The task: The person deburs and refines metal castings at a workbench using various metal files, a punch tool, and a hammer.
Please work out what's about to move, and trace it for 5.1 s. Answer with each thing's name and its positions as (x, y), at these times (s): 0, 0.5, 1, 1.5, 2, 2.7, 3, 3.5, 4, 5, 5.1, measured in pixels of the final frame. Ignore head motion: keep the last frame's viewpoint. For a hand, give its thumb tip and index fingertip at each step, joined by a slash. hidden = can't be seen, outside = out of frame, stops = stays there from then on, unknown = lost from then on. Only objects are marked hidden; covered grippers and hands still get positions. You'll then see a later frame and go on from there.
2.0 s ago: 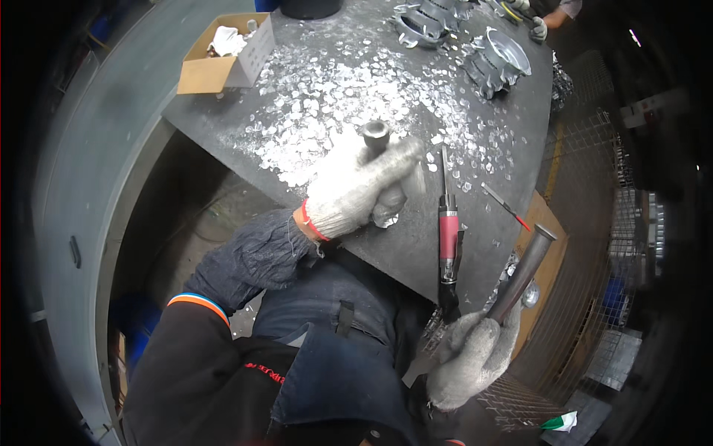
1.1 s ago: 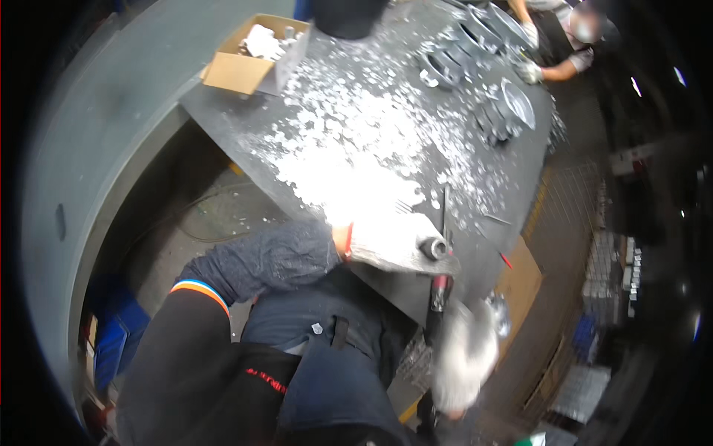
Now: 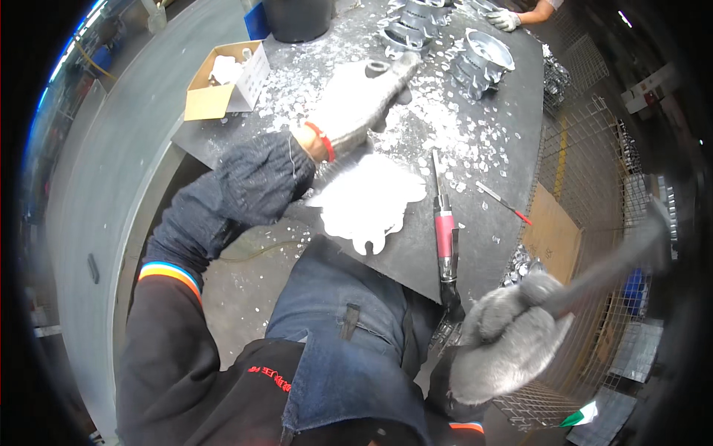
hollow steel punch: (378, 72) (349, 110) (426, 123) (455, 164) (410, 129) (368, 138) (396, 108) hidden hidden (348, 140) (347, 158)
steel hammering bar: (596, 279) (400, 241) (457, 255) (649, 363) (507, 228) (474, 227) stops
finned aluminium casting: (369, 201) (369, 201) (369, 201) (369, 201) (369, 201) (376, 193) (411, 164) (501, 67) (495, 47) stops
finned aluminium casting: hidden hidden hidden hidden hidden hidden hidden hidden (483, 328) (534, 309) (551, 295)
left hand: (425, 67)/(399, 104) (389, 108)/(398, 115) (460, 117)/(451, 143) (476, 182)/(460, 182) (456, 135)/(452, 157) (379, 161)/(363, 151) (394, 139)/(379, 113) (472, 36)/(482, 32) (433, 56)/(439, 43) (362, 137)/(365, 127) (367, 156)/(369, 144)
right hand: (520, 300)/(519, 254) (393, 272)/(407, 267) (432, 287)/(431, 285) (541, 306)/(548, 255) (496, 257)/(508, 256) (468, 247)/(484, 239) (468, 249)/(484, 242) (515, 303)/(521, 301) (487, 316)/(483, 322) (522, 312)/(535, 316) (532, 309)/(549, 310)

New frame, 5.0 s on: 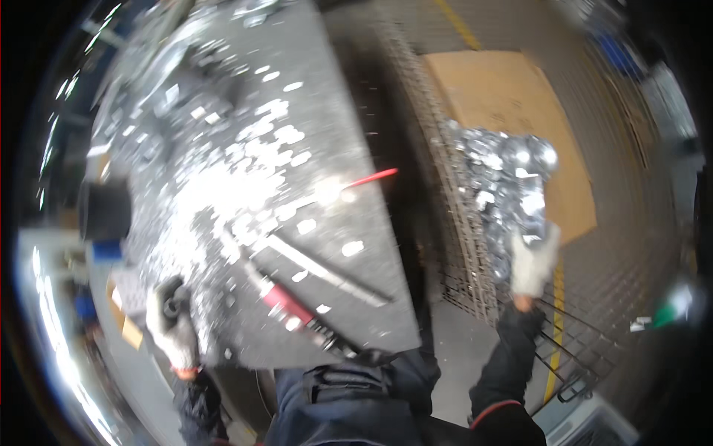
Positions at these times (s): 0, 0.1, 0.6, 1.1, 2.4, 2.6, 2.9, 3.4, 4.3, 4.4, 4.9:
hollow steel punch: (174, 306) (179, 325) (219, 336) (222, 328) stops
red-handled flat file: (340, 190) (340, 190) (340, 190) (340, 190) (255, 360) (250, 365) (257, 365) (251, 371) (239, 347) (236, 345) (228, 329)
finned aluminium casting: (531, 214) (520, 214) (247, 333) (250, 332) (246, 336) stops
left hand: (179, 289)/(174, 280) (188, 305)/(182, 294) (228, 335)/(222, 321) (229, 332)/(220, 315) stops
right hand: (517, 231)/(539, 220) (507, 253)/(532, 239) (284, 357)/(266, 341) (383, 141)/(397, 148) (265, 343)/(269, 337) (262, 348)/(266, 342) (265, 351)/(265, 344) (268, 363)/(262, 352) (250, 346)/(254, 334) (245, 341)/(250, 324) (241, 331)/(244, 318)

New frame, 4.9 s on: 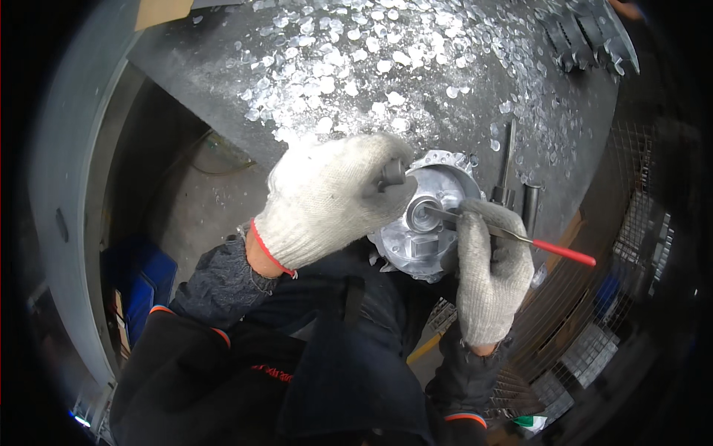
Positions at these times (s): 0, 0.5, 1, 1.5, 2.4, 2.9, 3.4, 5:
hollow steel punch: (390, 173) (389, 172) (389, 171) (390, 172) (393, 174) (392, 173) (394, 173) (557, 179)
steel hammering bar: (530, 217) (530, 217) (530, 217) (530, 217) (530, 217) (530, 217) (530, 217) (512, 214)
red-handled flat file: (509, 234) (510, 227) (509, 256) (490, 267) (489, 302) (489, 266) (510, 242) (568, 205)
finned aluminium casting: (426, 215) (426, 215) (425, 213) (425, 215) (425, 219) (424, 218) (424, 218) (429, 195)
left hand: (400, 186)/(407, 158) (401, 186)/(407, 156) (401, 185)/(401, 159) (402, 184)/(402, 158) (402, 184)/(399, 166) (404, 185)/(399, 167) (404, 188)/(399, 164) (587, 225)/(575, 189)
right hand: (465, 222)/(463, 207) (466, 209)/(470, 196) (482, 232)/(481, 220) (459, 238)/(464, 219) (458, 270)/(463, 259) (453, 244)/(453, 230) (471, 231)/(471, 220) (506, 241)/(524, 228)

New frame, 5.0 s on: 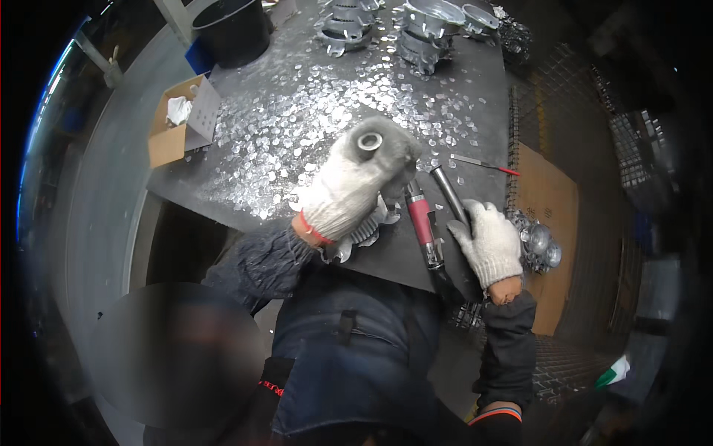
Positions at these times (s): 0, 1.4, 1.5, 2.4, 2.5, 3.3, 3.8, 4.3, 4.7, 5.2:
hollow steel punch: (370, 145) (351, 93) (343, 99) (370, 119) (372, 118) (259, 134) (247, 159) (286, 169) (270, 157) (293, 158)
steel hammering bar: (456, 204) (446, 243) (443, 246) (473, 173) (626, 93) (396, 227) (382, 235) (260, 140) (385, 212) (366, 224)
left hand: (400, 150)/(408, 141) (378, 82)/(389, 98) (369, 79)/(380, 94) (393, 116)/(394, 142) (393, 117)/(395, 140) (283, 114)/(307, 115) (268, 141)/(284, 144) (312, 166)/(315, 159) (297, 150)/(303, 143) (312, 149)/(316, 149)
right hand: (454, 224)/(468, 207) (437, 277)/(439, 258) (434, 278)/(434, 259) (457, 235)/(490, 176) (495, 201)/(557, 125) (399, 266)/(411, 229) (389, 272)/(399, 237) (345, 257)/(351, 180) (391, 253)/(398, 202) (375, 266)/(377, 223)

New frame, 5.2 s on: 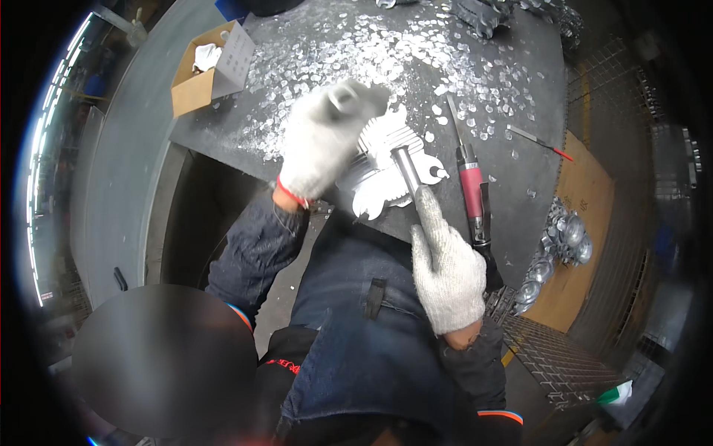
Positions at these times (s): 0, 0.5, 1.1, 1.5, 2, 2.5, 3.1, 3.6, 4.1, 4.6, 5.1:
hollow steel punch: (338, 105) (282, 83) (285, 117) (290, 165) (299, 186) (391, 207) (400, 231) (338, 108) (321, 90) outside outside
steel hammering bar: (414, 187) (411, 181) (408, 182) (408, 182) (407, 179) (590, 201) (517, 182) (504, 183) (507, 188) stops
finned aluminium casting: (387, 159) (387, 159) (387, 159) (387, 159) (387, 159) (387, 159) (387, 159) (377, 152) (359, 143) outside outside
finned aluminium casting: hidden hidden hidden hidden hidden hidden hidden hidden (554, 276) (526, 286) (509, 291)
left hand: (360, 97)/(364, 97) (337, 66)/(342, 88) (310, 86)/(338, 114) (327, 144)/(340, 145) (346, 172)/(353, 169) (417, 202)/(413, 201) (421, 221)/(417, 218) (358, 126)/(343, 123) (331, 129)/(328, 103) outside outside
right hand: (418, 235)/(427, 187) (419, 232)/(422, 189) (418, 231)/(419, 189) (411, 231)/(421, 183) (410, 230)/(420, 185) (512, 285)/(555, 223) (509, 245)/(530, 198) (505, 208)/(516, 180) (546, 278)/(546, 282) (503, 294)/(502, 293) (501, 295)/(503, 302)

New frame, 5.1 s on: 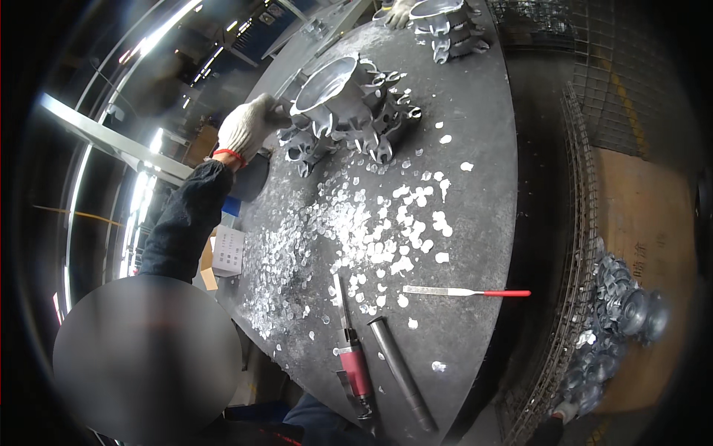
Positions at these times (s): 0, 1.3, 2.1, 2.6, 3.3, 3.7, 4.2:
hollow steel punch: (276, 111) (284, 334) (294, 335) (298, 337) (297, 336) (295, 336) (303, 338)
red-handled flat file: (467, 292) (467, 292) (292, 375) (319, 389) (312, 389) (319, 393) (315, 364)
finned aluminium casting: (582, 385) (311, 360) (307, 357) (306, 357) (306, 357) (303, 357) (308, 363)
left hand: (286, 119)/(275, 108) (289, 342)/(293, 334) (296, 342)/(295, 334) (298, 347)/(296, 334) (297, 346)/(297, 335) (295, 346)/(294, 336) (299, 347)/(301, 333)
right hand: (571, 392)/(576, 397) (404, 361)/(444, 342) (291, 381)/(294, 367) (313, 377)/(316, 368) (304, 376)/(310, 369) (319, 382)/(323, 376) (310, 367)/(311, 357)

